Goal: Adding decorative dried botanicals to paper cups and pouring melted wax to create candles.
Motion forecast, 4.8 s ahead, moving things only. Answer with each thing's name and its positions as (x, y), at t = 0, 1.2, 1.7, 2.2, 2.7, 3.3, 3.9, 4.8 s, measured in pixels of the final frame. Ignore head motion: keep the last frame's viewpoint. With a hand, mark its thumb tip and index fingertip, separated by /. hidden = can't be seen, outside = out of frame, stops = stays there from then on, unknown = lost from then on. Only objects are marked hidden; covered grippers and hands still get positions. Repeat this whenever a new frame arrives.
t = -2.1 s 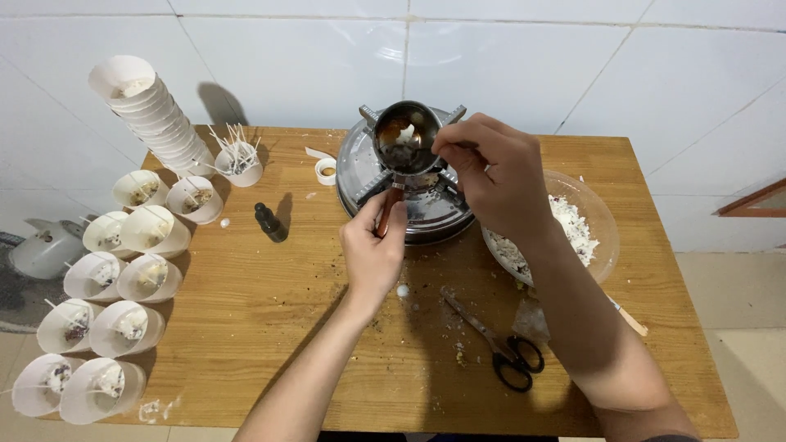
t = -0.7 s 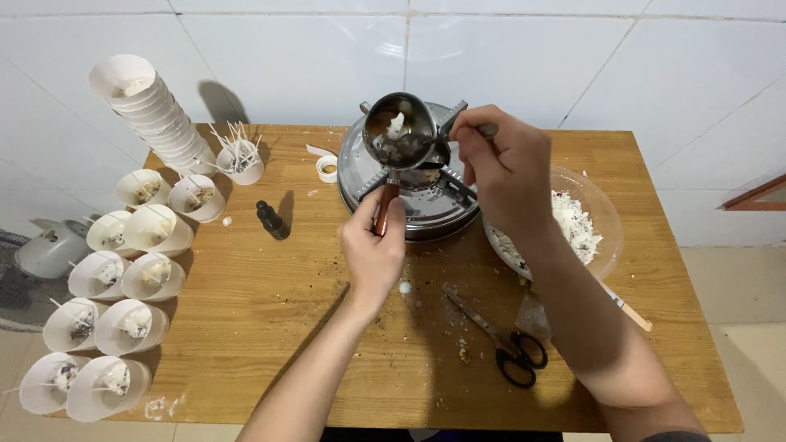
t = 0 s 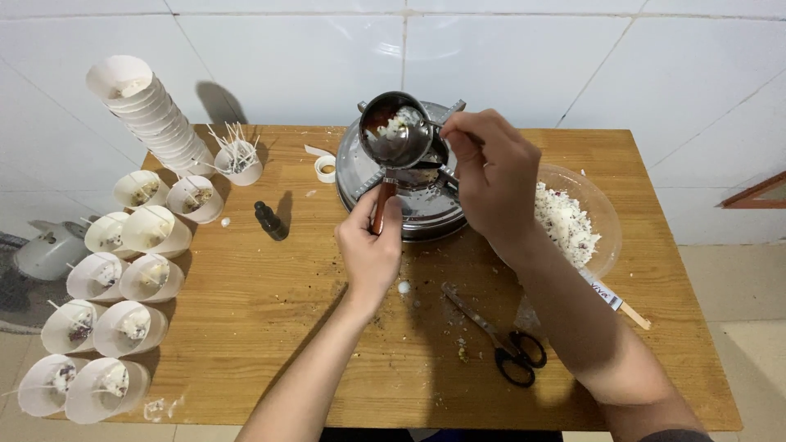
small steel melting pot with wooden handle: (394, 140) (383, 138) (378, 140) (381, 139) (383, 141) (378, 140) (384, 141) (388, 142)
metal spoon: (440, 125) (418, 162) (416, 151) (418, 145) (423, 151) (419, 170) (430, 139) (425, 156)
right hand: (452, 124)/(438, 135) (425, 155)/(415, 167) (440, 145)/(421, 156) (427, 147)/(415, 160) (437, 149)/(423, 163) (426, 157)/(415, 167) (464, 129)/(449, 137) (443, 149)/(423, 152)

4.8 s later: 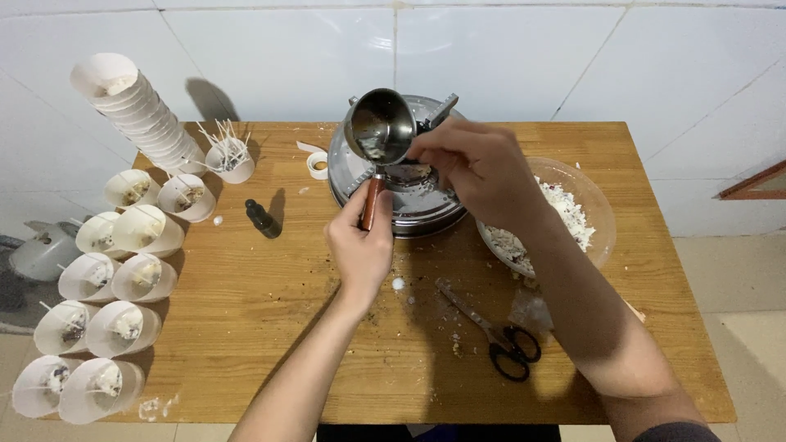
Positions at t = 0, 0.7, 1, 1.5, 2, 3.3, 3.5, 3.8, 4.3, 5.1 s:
metal spoon: (415, 151) (415, 145) (418, 151) (421, 138) (444, 115) (422, 142) (407, 154) (417, 145) (428, 125) (432, 119)
right hand: (433, 144)/(412, 148) (432, 141)/(410, 146) (427, 147)/(415, 153) (445, 127)/(427, 140) (478, 106)/(459, 115) (433, 139)/(422, 148) (424, 151)/(409, 157) (443, 138)/(428, 138) (459, 119)/(443, 126) (455, 123)/(439, 134)

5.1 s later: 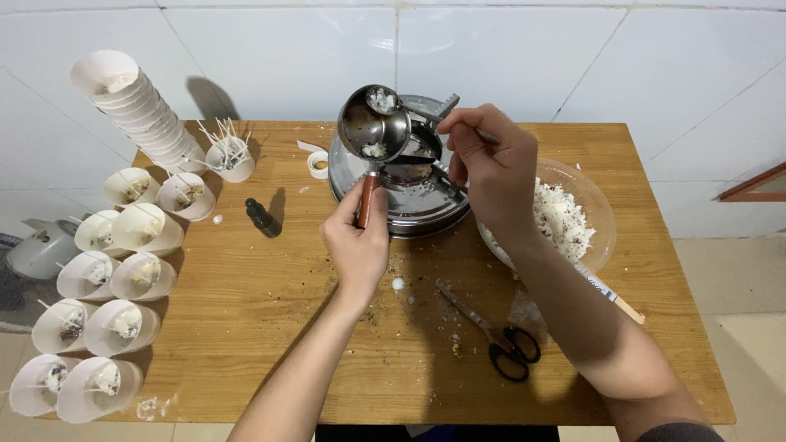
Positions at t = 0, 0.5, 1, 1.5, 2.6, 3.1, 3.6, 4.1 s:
small steel melting pot with wooden handle: (373, 135) (375, 135) (381, 136) (386, 138) (408, 145) (399, 140) (395, 139) (390, 136)
metal spoon: (434, 118) (429, 127) (425, 133) (438, 125) (445, 123) (428, 142) (431, 133) (437, 128)
left hand: (386, 194)/(382, 176) (386, 193)/(381, 176) (391, 193)/(387, 177) (382, 191)/(389, 177) (391, 197)/(402, 182) (394, 194)/(400, 172) (394, 193)/(396, 172) (390, 191)/(393, 169)
right hand: (457, 122)/(441, 133) (448, 128)/(433, 133) (443, 128)/(432, 128) (451, 122)/(441, 121) (456, 118)/(447, 123) (441, 127)/(433, 154) (475, 125)/(457, 132) (452, 122)/(442, 136)

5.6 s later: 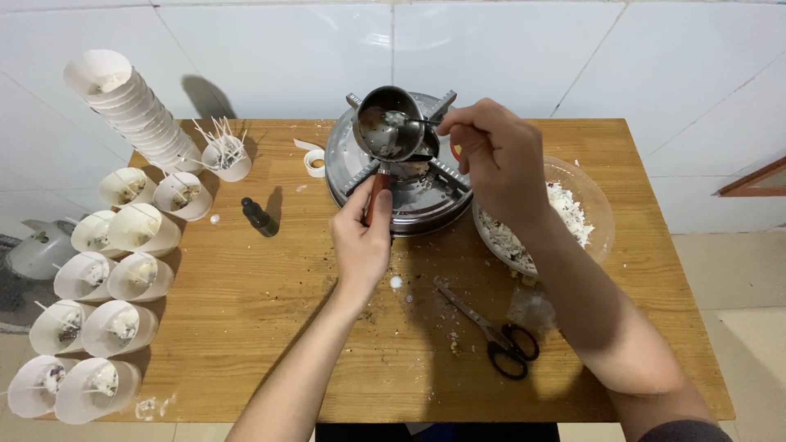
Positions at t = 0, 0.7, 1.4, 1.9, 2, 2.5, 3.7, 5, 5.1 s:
small steel melting pot with wooden handle: (388, 135) (382, 137) (384, 134) (377, 128) (372, 128) (381, 130) (389, 137) (379, 126) (384, 128)
metal spoon: (438, 123) (420, 140) (424, 137) (435, 111) (436, 111) (437, 111) (424, 140) (443, 103) (443, 106)
left hand: (387, 191)/(391, 171) (384, 195)/(386, 177) (383, 192)/(387, 173) (373, 188)/(378, 170) (368, 188)/(376, 172) (372, 187)/(379, 171) (389, 194)/(391, 176) (370, 186)/(376, 166) (373, 186)/(380, 167)
right hand: (457, 118)/(441, 131) (451, 129)/(432, 139) (442, 130)/(430, 137) (463, 115)/(443, 119) (463, 115)/(444, 120) (463, 116)/(445, 118) (464, 135)/(448, 136) (479, 110)/(457, 113) (478, 112)/(457, 113)

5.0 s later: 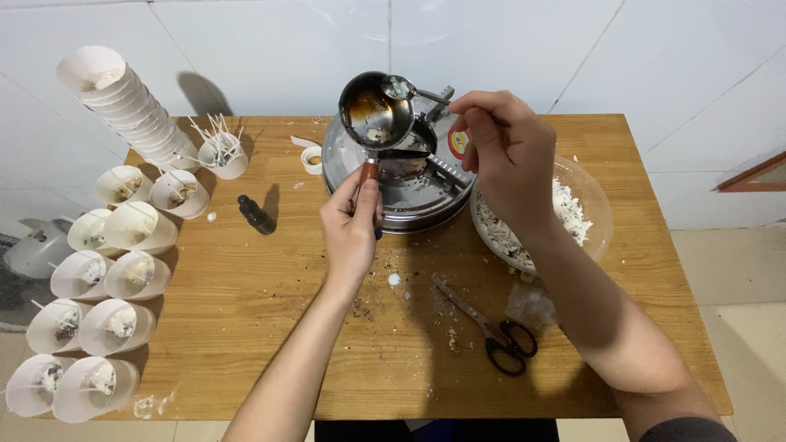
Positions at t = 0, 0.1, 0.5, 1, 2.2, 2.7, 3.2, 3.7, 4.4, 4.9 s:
small steel melting pot with wooden handle: (376, 123) (380, 125) (384, 128) (385, 129) (380, 127) (381, 127) (392, 131) (385, 135) (387, 128) (405, 143)
metal spoon: (440, 99) (439, 102) (440, 104) (440, 107) (439, 110) (442, 110) (431, 139) (425, 138) (449, 116) (457, 130)
left hand: (367, 183)/(373, 163) (370, 183)/(377, 164) (372, 182)/(381, 167) (372, 182)/(382, 168) (368, 181)/(377, 166) (371, 181)/(378, 165) (388, 189)/(391, 168) (385, 195)/(386, 177) (375, 188)/(385, 173) (381, 192)/(399, 194)
right hand: (476, 106)/(454, 109) (475, 108)/(453, 110) (473, 109)/(452, 111) (469, 110)/(450, 112) (468, 111)/(449, 112) (468, 108)/(450, 111) (449, 128)/(436, 137) (458, 130)/(437, 138) (482, 104)/(458, 118) (480, 111)/(467, 131)

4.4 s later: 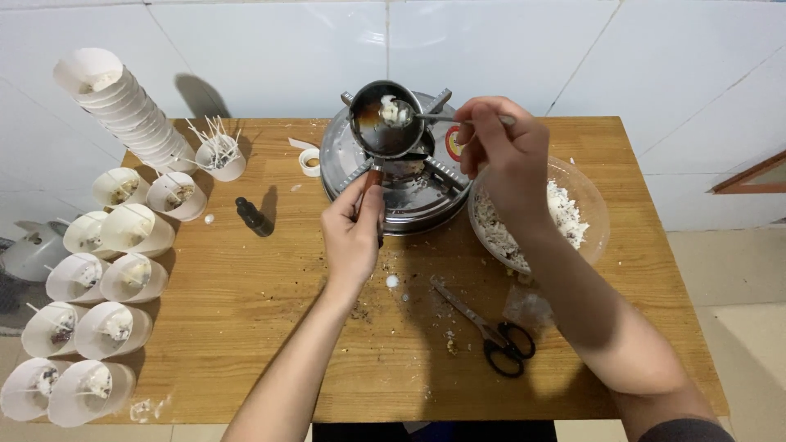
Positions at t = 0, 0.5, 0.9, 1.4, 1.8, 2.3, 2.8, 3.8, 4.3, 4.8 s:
small steel melting pot with wooden handle: (386, 130) (403, 145) (409, 152) (415, 151) (411, 147) (414, 149) (410, 144) (414, 147) (415, 147) (401, 140)
metal spoon: (447, 118) (455, 132) (443, 149) (452, 128) (458, 143) (459, 140) (461, 129) (456, 120) (458, 120) (449, 134)
left hand: (373, 189)/(383, 174) (379, 194)/(397, 196) (385, 198)/(404, 204) (390, 198)/(405, 210) (388, 198)/(406, 204) (391, 197)/(408, 195) (389, 195)/(405, 185) (395, 195)/(406, 180) (393, 199)/(405, 181) (392, 203)/(394, 183)
right hand: (480, 106)/(456, 120) (478, 113)/(465, 133) (453, 134)/(444, 148) (465, 114)/(456, 139) (477, 110)/(463, 143) (481, 108)/(465, 136) (479, 105)/(464, 135) (485, 104)/(465, 126) (484, 105)/(462, 130) (474, 107)/(461, 134)

